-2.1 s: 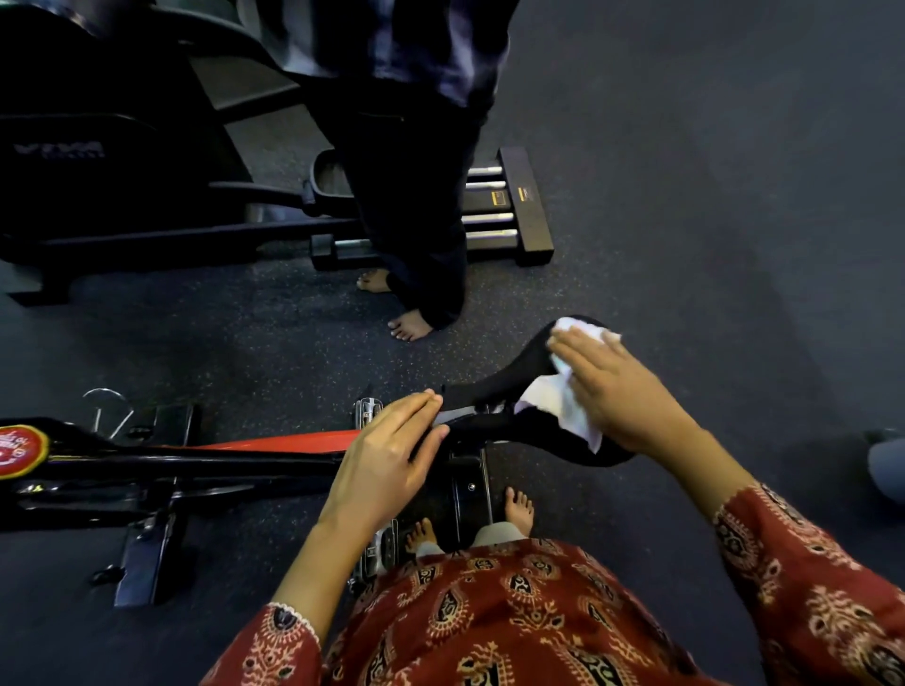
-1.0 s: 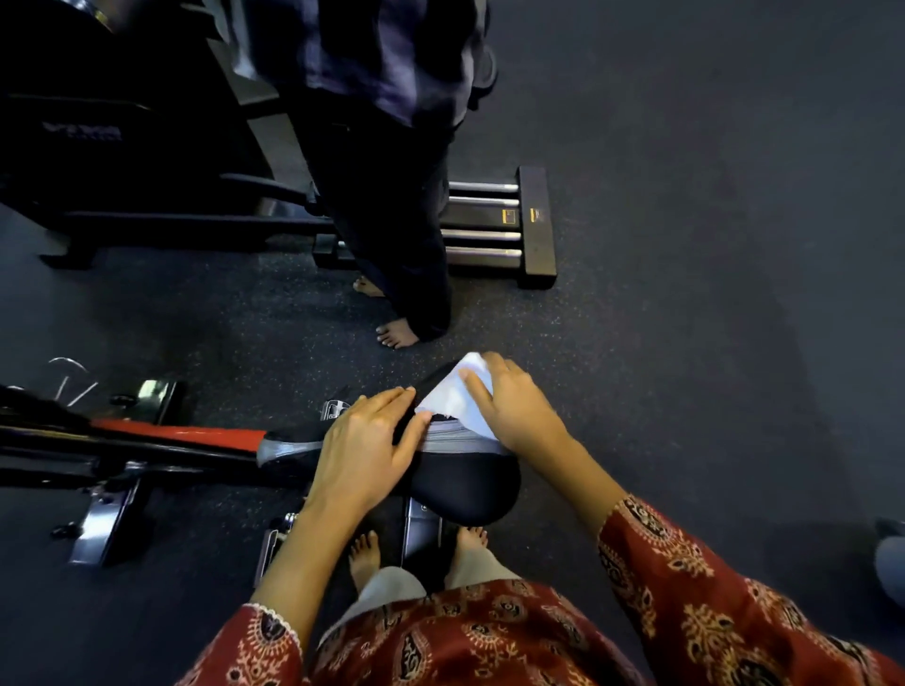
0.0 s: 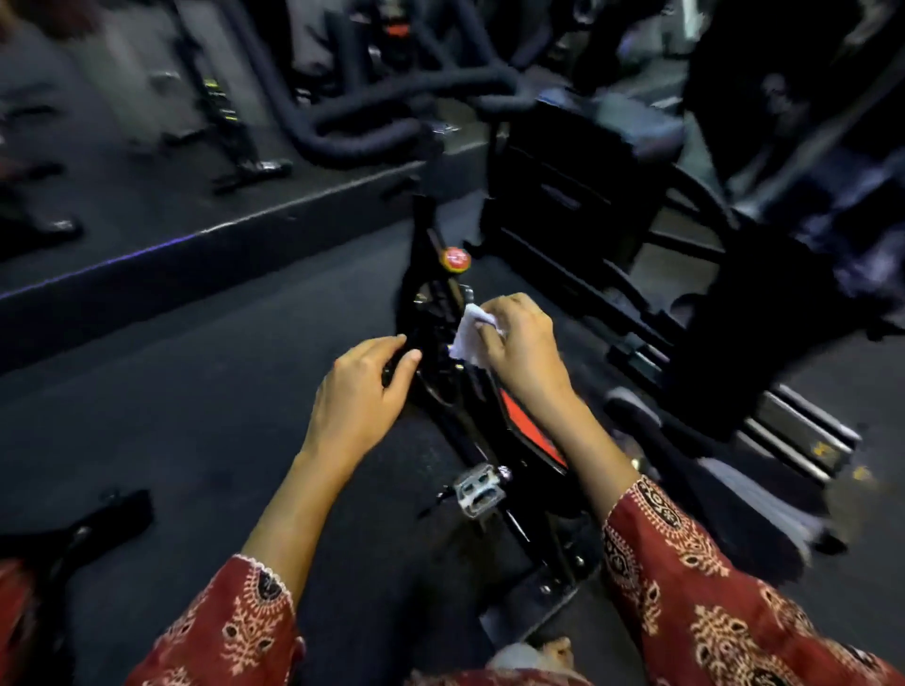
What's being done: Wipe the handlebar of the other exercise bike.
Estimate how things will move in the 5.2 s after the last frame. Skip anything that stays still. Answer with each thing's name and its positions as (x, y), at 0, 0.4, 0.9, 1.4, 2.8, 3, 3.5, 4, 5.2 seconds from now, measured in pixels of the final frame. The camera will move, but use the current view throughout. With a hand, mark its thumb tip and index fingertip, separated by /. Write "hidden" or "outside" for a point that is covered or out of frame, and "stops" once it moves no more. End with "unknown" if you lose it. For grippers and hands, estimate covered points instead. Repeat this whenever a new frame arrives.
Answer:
white cleaning wipe: (474, 337) (60, 423) outside outside hidden hidden hidden hidden hidden
left hand: (395, 357)/(384, 339) outside outside outside unknown
right hand: (472, 331)/(466, 328) (54, 413)/(50, 410) outside outside unknown

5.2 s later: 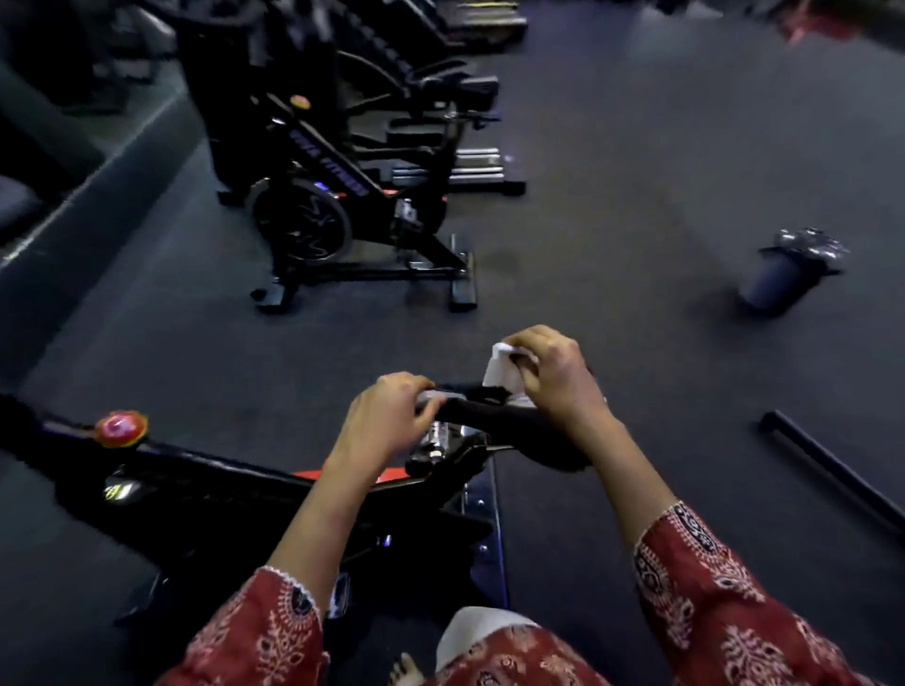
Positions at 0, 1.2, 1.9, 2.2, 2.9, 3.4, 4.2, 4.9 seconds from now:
white cleaning wipe: (505, 372) (436, 382) (461, 382) (427, 384) (490, 374) (533, 356) (586, 375) (568, 396)
left hand: (445, 392)/(434, 390) (413, 420)/(403, 403) (407, 423)/(396, 406) (414, 420)/(405, 401) (433, 392)/(431, 382) (507, 379)/(501, 370) (543, 376)/(527, 367) (499, 420)/(495, 393)
right hand: (520, 361)/(513, 347) (436, 388)/(430, 391) (465, 400)/(459, 384) (437, 385)/(438, 395) (490, 379)/(485, 381) (534, 350)/(533, 359) (578, 397)/(576, 373) (572, 424)/(567, 396)

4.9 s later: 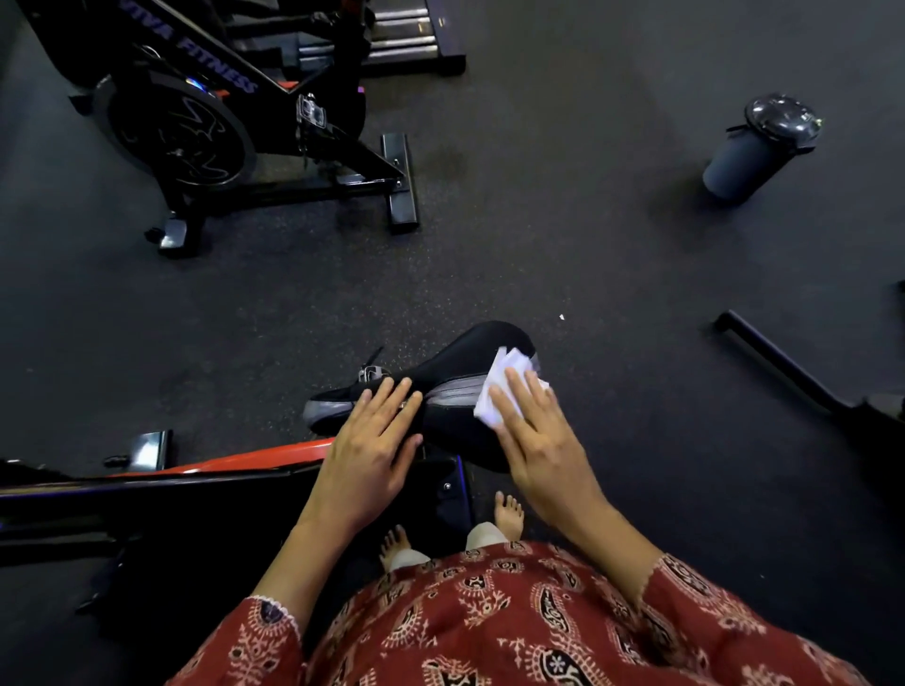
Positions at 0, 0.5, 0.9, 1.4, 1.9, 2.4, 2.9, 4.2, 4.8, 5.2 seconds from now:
white cleaning wipe: (503, 385) (483, 434) (456, 426) (483, 442) (520, 397) (480, 432) (388, 418) (430, 362) (489, 359) (464, 391)
left hand: (417, 432)/(413, 391) (391, 451)/(397, 404) (395, 449)/(398, 405) (433, 438)/(422, 403) (472, 426)/(449, 391) (434, 449)/(414, 416) (337, 459)/(318, 426) (348, 409)/(338, 388) (445, 391)/(425, 363) (446, 388)/(424, 364)
right hand: (509, 421)/(502, 383) (491, 464)/(470, 438) (471, 457)/(450, 420) (487, 460)/(463, 430) (530, 409)/(520, 368) (488, 434)/(469, 390) (405, 430)/(370, 398) (419, 359)/(444, 368) (474, 378)/(473, 342) (467, 410)/(456, 372)

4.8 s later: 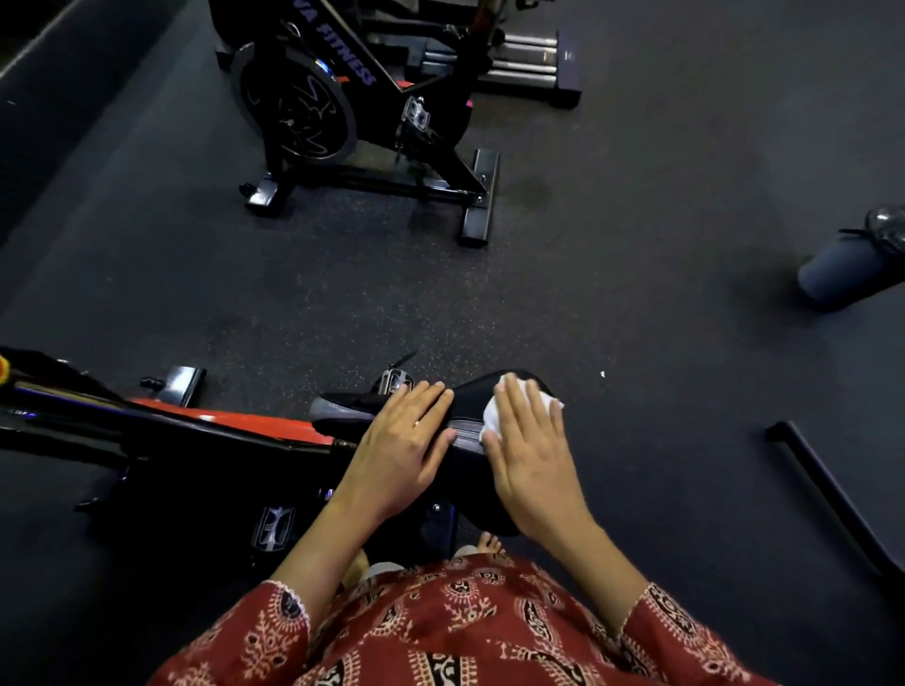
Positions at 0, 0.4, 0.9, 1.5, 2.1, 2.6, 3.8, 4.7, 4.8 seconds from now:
white cleaning wipe: (506, 410) (472, 434) (469, 441) (354, 341) outside outside hidden outside outside
left hand: (452, 428)/(442, 392) (453, 426)/(441, 393) (443, 436)/(433, 398) (296, 403)/(281, 377) outside outside unknown
right hand: (484, 425)/(496, 386) (468, 455)/(470, 411) (473, 461)/(475, 414) (337, 352)/(332, 332) outside outside unknown

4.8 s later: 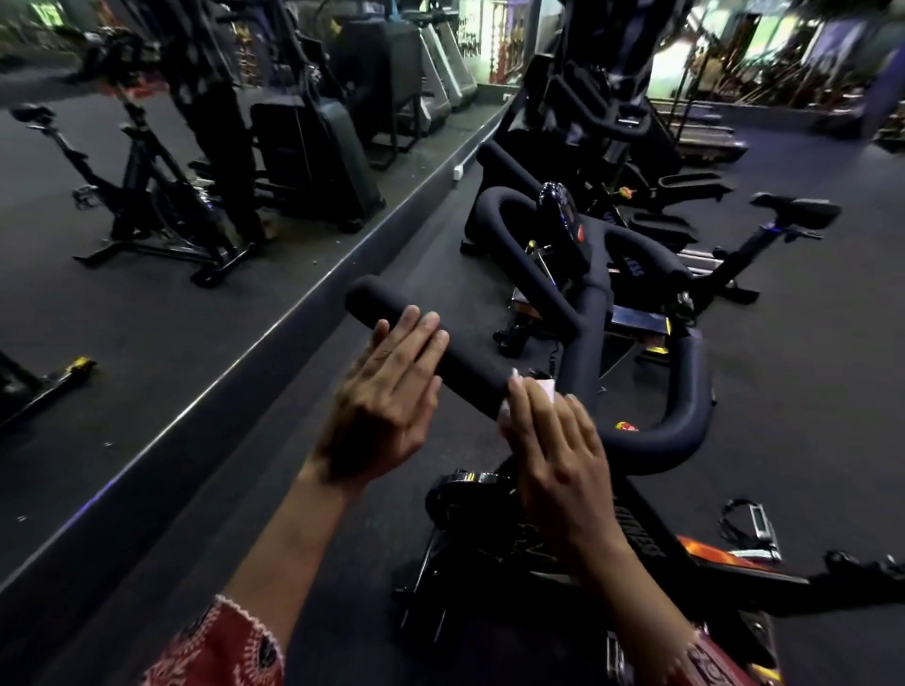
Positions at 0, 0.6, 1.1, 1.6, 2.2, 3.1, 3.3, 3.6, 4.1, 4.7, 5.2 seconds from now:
white cleaning wipe: (532, 395) (638, 457) (680, 388) (679, 366) (689, 406) (677, 426) (696, 403) (657, 449) (595, 438) (451, 362) (451, 364)
left hand: (426, 364)/(431, 321) (558, 427)/(550, 391) (659, 434)/(619, 409) (679, 426)/(628, 424) (674, 427)/(625, 424) (673, 433)/(623, 419) (658, 444)/(616, 413) (623, 446)/(584, 404) (519, 425)/(502, 380) (371, 340)/(365, 289) (378, 331)/(371, 287)
right hand: (522, 422)/(524, 378) (658, 443)/(649, 411) (702, 373)/(666, 363) (705, 354)/(664, 346) (700, 414)/(665, 382) (686, 437)/(657, 401) (700, 412)/(673, 371) (658, 449)/(644, 413) (581, 447)/(584, 400) (447, 367)/(460, 317) (452, 383)/(473, 331)

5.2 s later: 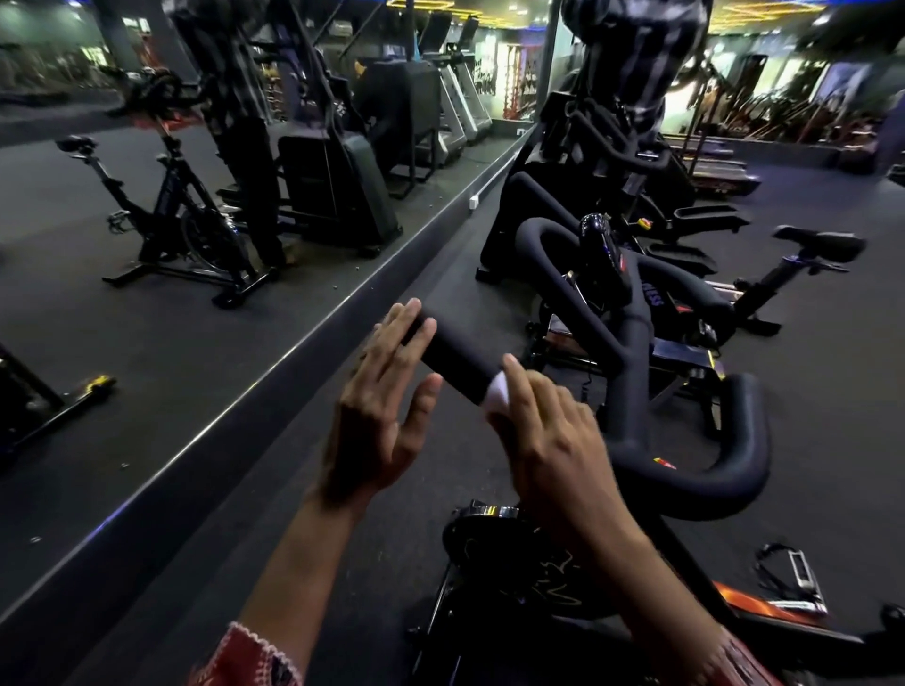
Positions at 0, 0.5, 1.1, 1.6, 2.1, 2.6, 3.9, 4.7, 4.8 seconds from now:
white cleaning wipe: (496, 395) (545, 440) (763, 443) (727, 420) (728, 436) (731, 381) (516, 178) (539, 189) (568, 210)
left hand: (429, 361)/(420, 315) (501, 397)/(487, 356) (692, 462)/(639, 427) (700, 459)/(636, 430) (677, 441)/(623, 411) (679, 385)/(633, 372) (544, 176)/(528, 181) (540, 197)/(518, 178) (542, 193)/(518, 178)
right hand: (499, 414)/(518, 361) (558, 450)/(567, 402) (764, 457)/(739, 405) (748, 393)/(703, 387) (739, 416)/(704, 414) (743, 359)/(713, 373) (524, 188)/(512, 164) (537, 186)/(543, 209) (554, 198)/(570, 217)

